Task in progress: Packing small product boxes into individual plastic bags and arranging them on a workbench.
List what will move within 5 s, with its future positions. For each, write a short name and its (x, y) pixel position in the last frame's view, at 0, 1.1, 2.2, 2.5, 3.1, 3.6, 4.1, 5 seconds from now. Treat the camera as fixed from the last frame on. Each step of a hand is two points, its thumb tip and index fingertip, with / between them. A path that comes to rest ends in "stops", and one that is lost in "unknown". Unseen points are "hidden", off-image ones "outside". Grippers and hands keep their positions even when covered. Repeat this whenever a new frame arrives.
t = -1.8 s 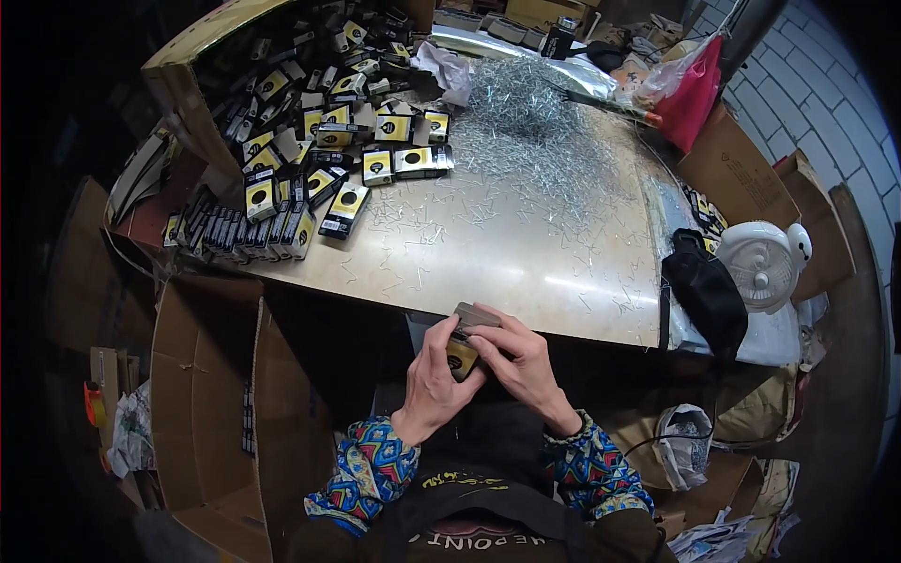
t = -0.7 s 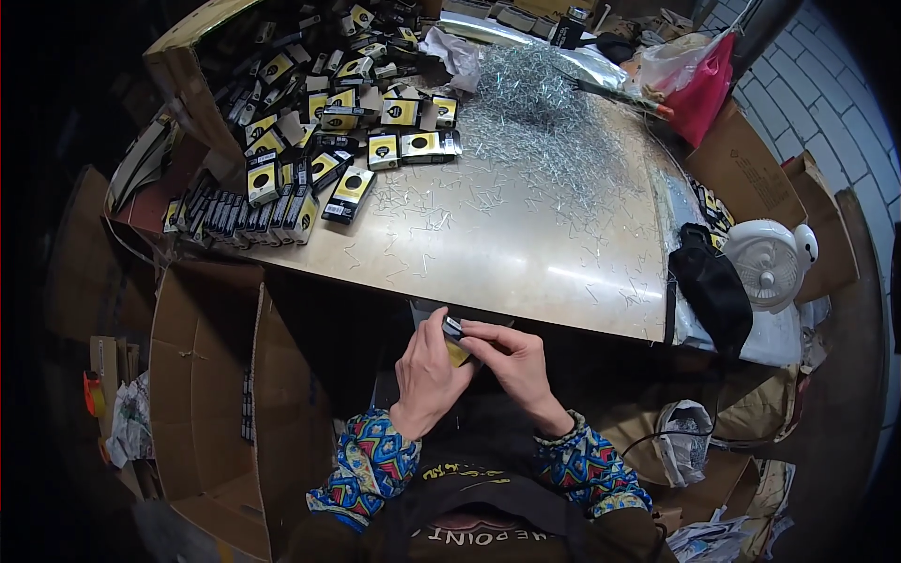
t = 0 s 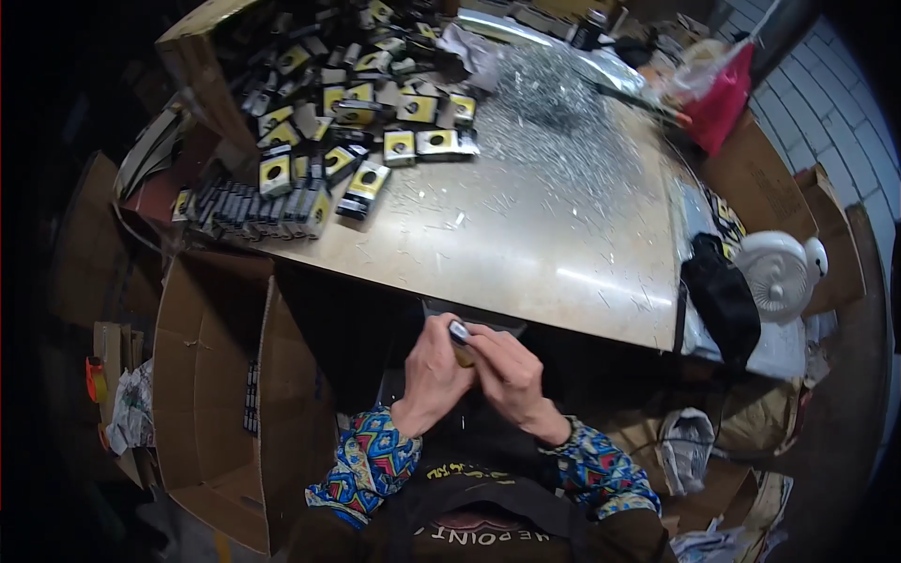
small black and yellow box: (462, 345) (324, 215) stops
small black and yellow box: (363, 189) (429, 203) (432, 407) (451, 412) (444, 402) (450, 374) (450, 361) (446, 356)
bunch of metal pins: hidden (506, 214) (449, 245) (459, 304) (445, 394) hidden hidden hidden
left hand: (476, 355)/(456, 314) (404, 230)/(412, 201) (428, 390)/(430, 382) (449, 394)/(450, 385) (453, 420)/(435, 388) (460, 393)/(432, 340) (462, 378)/(438, 331) (467, 368)/(438, 327)
right hand: (479, 347)/(475, 332) (489, 196)/(480, 185) (425, 254)/(426, 218) (444, 329)/(445, 294) (457, 418)/(444, 399) (480, 360)/(479, 351) (466, 356)/(468, 347) (458, 356)/(457, 338)

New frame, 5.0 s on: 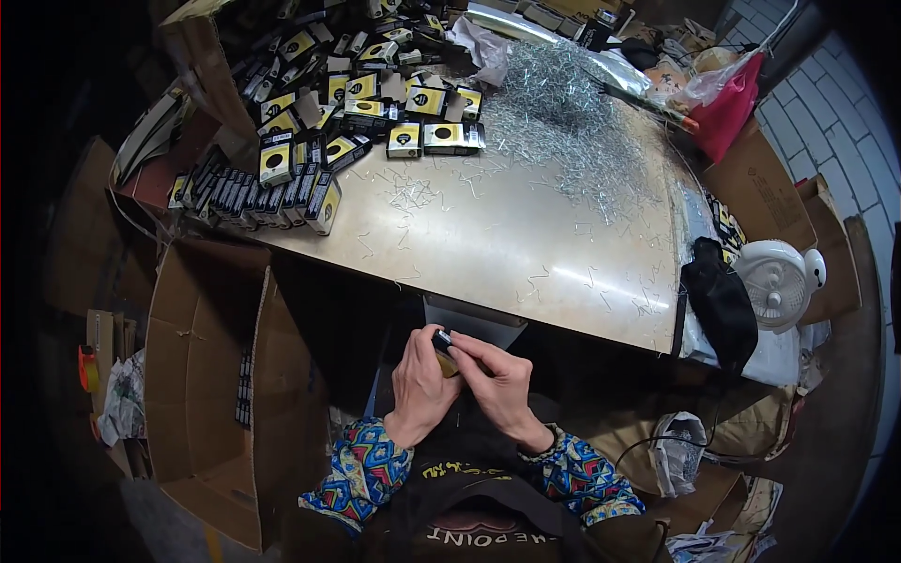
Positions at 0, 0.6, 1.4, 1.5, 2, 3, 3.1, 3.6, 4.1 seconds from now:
small black and yellow box: (445, 352) (448, 346) (466, 253) (434, 238) (404, 220) (345, 186) stops
small black and yellow box: (452, 138) (452, 138) (452, 138) (452, 138) (455, 138) (381, 342) (391, 377) (444, 409) (443, 398)
bunch of metal pins: hidden hidden hidden hidden (575, 213) (535, 233) (518, 239) (454, 352) (443, 388)
left hand: (464, 364)/(436, 322) (463, 357)/(442, 317) (452, 268)/(445, 235) (422, 246)/(414, 213) (438, 161)/(439, 131) (369, 314)/(383, 309) (386, 353)/(393, 348) (441, 391)/(443, 379) (457, 414)/(432, 377)
right hand: (456, 352)/(455, 334) (468, 349)/(461, 334) (480, 262)/(482, 231) (475, 246)/(470, 216) (558, 220)/(562, 202) (528, 225)/(539, 197) (496, 234)/(504, 205) (466, 327)/(470, 294) (456, 410)/(444, 394)

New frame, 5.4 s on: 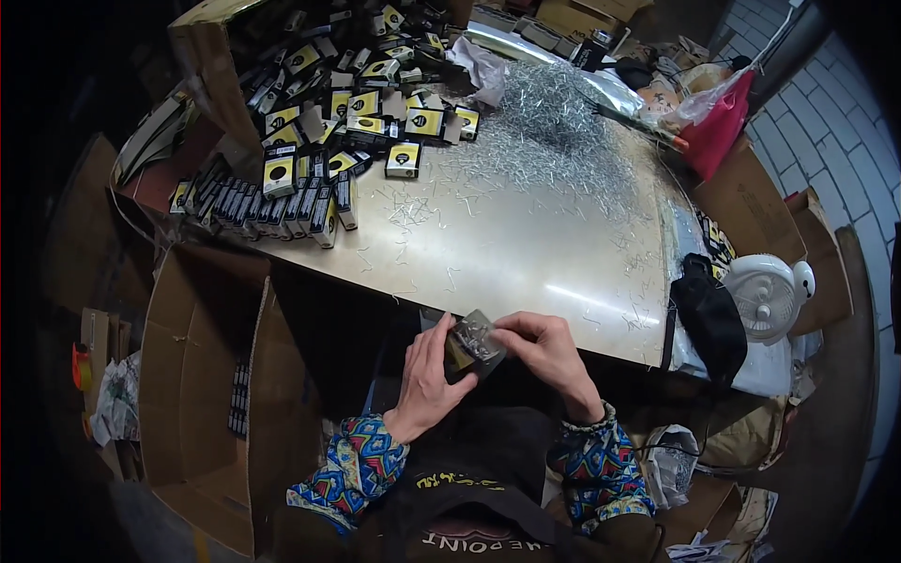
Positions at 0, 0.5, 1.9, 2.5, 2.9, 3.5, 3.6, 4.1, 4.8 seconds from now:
small black and yellow box: (469, 348) (456, 351) (455, 339) (432, 341) (430, 342) (506, 286) (473, 258) (371, 210) (385, 234)
left hand: (472, 373)/(448, 315) (472, 367)/(448, 322) (474, 365)/(446, 314) (451, 355)/(430, 314) (445, 352)/(428, 326) (488, 300)/(483, 266) (460, 274)/(452, 243) (379, 223)/(367, 188) (410, 173)/(405, 139)
right hand: (499, 332)/(496, 324) (465, 360)/(460, 329) (482, 340)/(480, 322) (453, 359)/(453, 335) (451, 351)/(453, 334) (528, 287)/(532, 264) (512, 260)/(512, 238) (440, 169)/(440, 159) (462, 259)/(472, 216)

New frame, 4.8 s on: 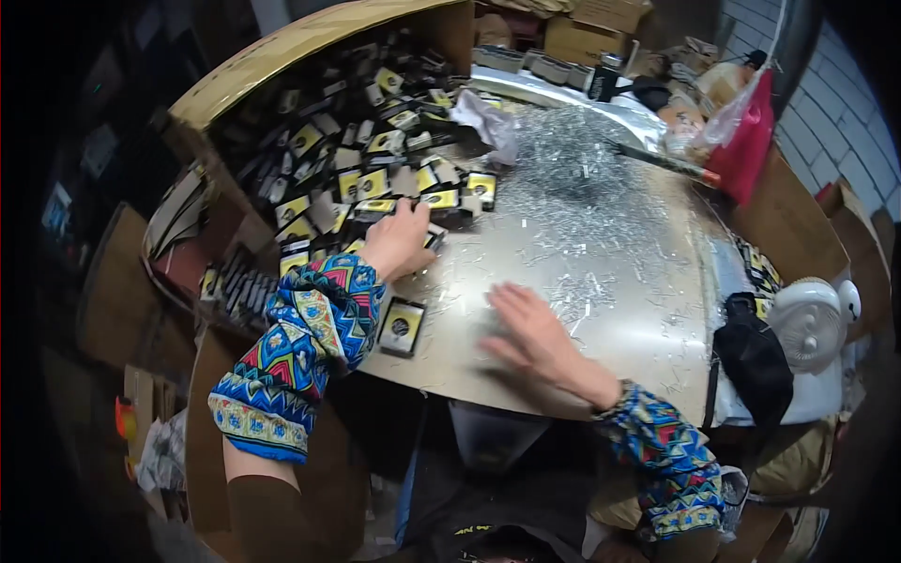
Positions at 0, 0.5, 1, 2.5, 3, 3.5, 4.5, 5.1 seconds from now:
small black and yellow box: (401, 327) (373, 315) stops
small black and yellow box: (428, 239) (391, 416) (470, 342) (476, 494) (466, 477) (464, 472) (475, 460) (477, 458)
bunch of metal pins: (580, 298) (580, 298) (575, 302) (502, 388) (468, 467) hidden hidden hidden
left hand: (421, 256)/(411, 219) (400, 442)/(396, 375) (480, 363)/(459, 309) (475, 478)/(474, 466) (489, 493)/(463, 461) (477, 484)/(453, 441) (491, 467)/(469, 436) (496, 470)/(469, 426)
right hand: (482, 343)/(487, 297) (357, 306)/(368, 257) (556, 324)/(558, 304) (482, 421)/(480, 388) (484, 487)/(471, 470) (492, 467)/(494, 453) (486, 468)/(488, 445) (487, 459)/(484, 435)

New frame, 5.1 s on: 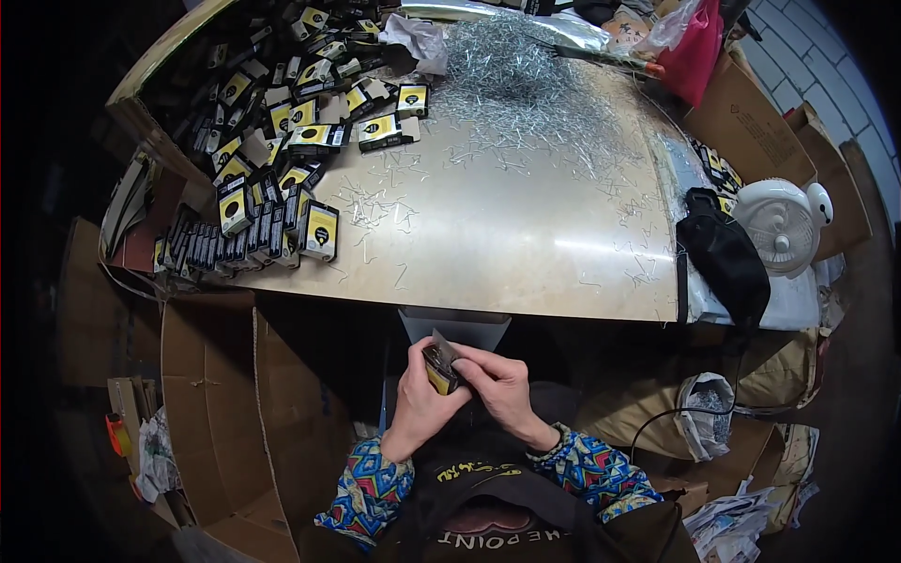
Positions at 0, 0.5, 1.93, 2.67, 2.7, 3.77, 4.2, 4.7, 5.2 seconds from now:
small black and yellow box: (442, 367) (435, 369) (344, 233) stops
small black and yellow box: (380, 131) (380, 131) (393, 140) (348, 327) (348, 341) (439, 399) (446, 382) (438, 364) (439, 349)
bunch of metal pins: hidden hidden (551, 184) (490, 242) (489, 243) (439, 391) hidden hidden hidden
left hand: (468, 384)/(432, 337) (450, 375)/(428, 346) (388, 160)/(376, 135) (342, 279)/(350, 268) (339, 309)/(347, 297) (449, 415)/(429, 387) (463, 403)/(429, 352) (465, 378)/(428, 338) (459, 369)/(422, 316)
right hand: (455, 370)/(449, 343) (445, 372)/(442, 353) (535, 192)/(542, 172) (488, 227)/(484, 204) (486, 226)/(483, 200) (441, 422)/(441, 412) (461, 368)/(464, 363) (459, 364)/(453, 345) (475, 340)/(471, 327)

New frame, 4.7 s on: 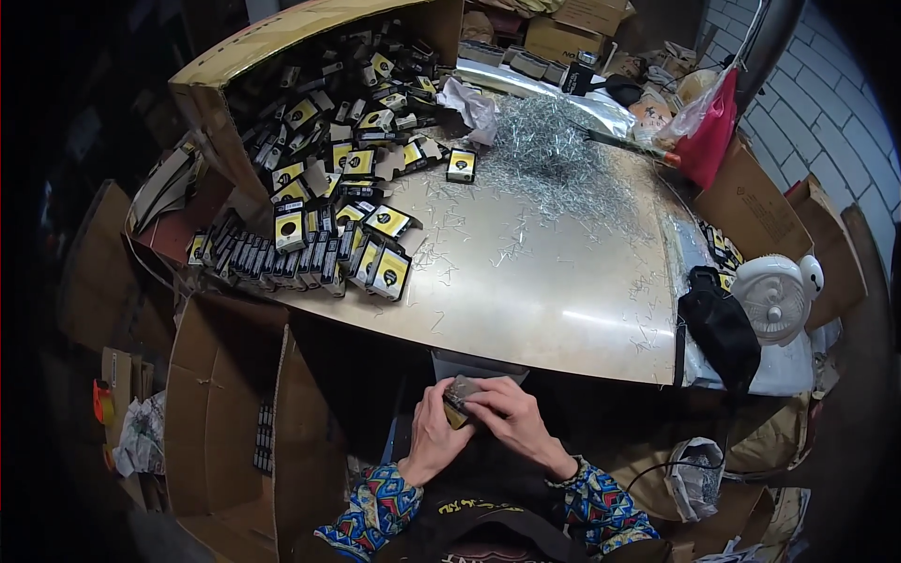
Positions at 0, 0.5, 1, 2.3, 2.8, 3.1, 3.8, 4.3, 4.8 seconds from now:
small black and yellow box: (459, 403) (462, 390) (496, 368) (470, 376) (484, 385) (471, 387) (467, 386) (524, 330) (404, 268)
left hand: (477, 420)/(450, 379) (474, 411)/(449, 358) (482, 410)/(454, 356) (487, 393)/(461, 344) (499, 404)/(473, 352) (492, 399)/(463, 364) (480, 389)/(457, 367) (504, 341)/(491, 303) (378, 223)/(383, 194)
right hand: (477, 405)/(474, 387) (495, 385)/(493, 373) (526, 350)/(526, 348) (495, 385)/(490, 360) (492, 395)/(493, 371) (484, 394)/(484, 370) (480, 390)/(477, 375) (545, 331)/(544, 307) (520, 260)/(528, 248)

